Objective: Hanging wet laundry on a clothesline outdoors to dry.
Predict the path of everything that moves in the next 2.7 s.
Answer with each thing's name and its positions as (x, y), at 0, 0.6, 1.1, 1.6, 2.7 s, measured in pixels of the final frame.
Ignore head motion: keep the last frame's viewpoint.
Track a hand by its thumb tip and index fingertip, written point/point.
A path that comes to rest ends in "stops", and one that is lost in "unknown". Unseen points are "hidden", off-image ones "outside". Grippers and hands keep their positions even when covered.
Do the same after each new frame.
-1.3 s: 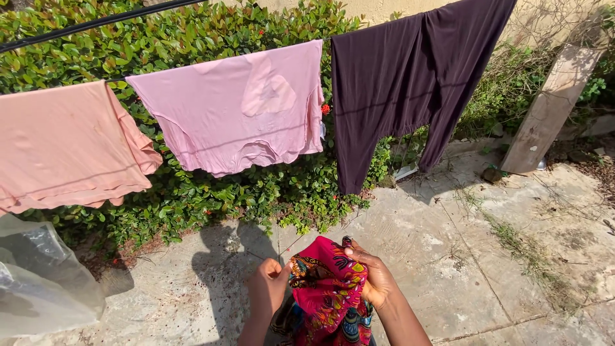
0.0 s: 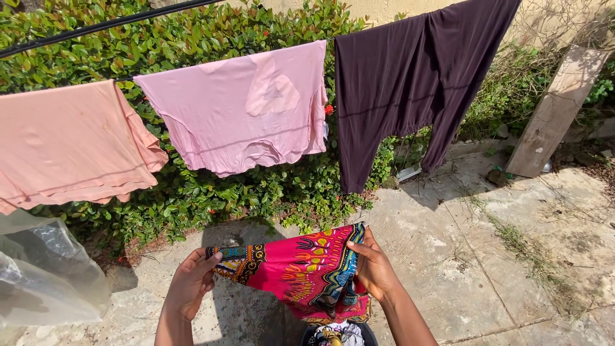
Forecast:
red patterned garment: (309, 272) (327, 274) (328, 278) (323, 282) (265, 266)
left hand: (216, 255)/(213, 255) (200, 265)/(194, 259) (295, 293)/(295, 279) (309, 266)/(306, 245) (234, 192)/(241, 195)
right hand: (352, 242)/(363, 224) (355, 241)/(370, 219) (355, 248)/(363, 220) (323, 254)/(346, 224) (333, 277)/(329, 282)

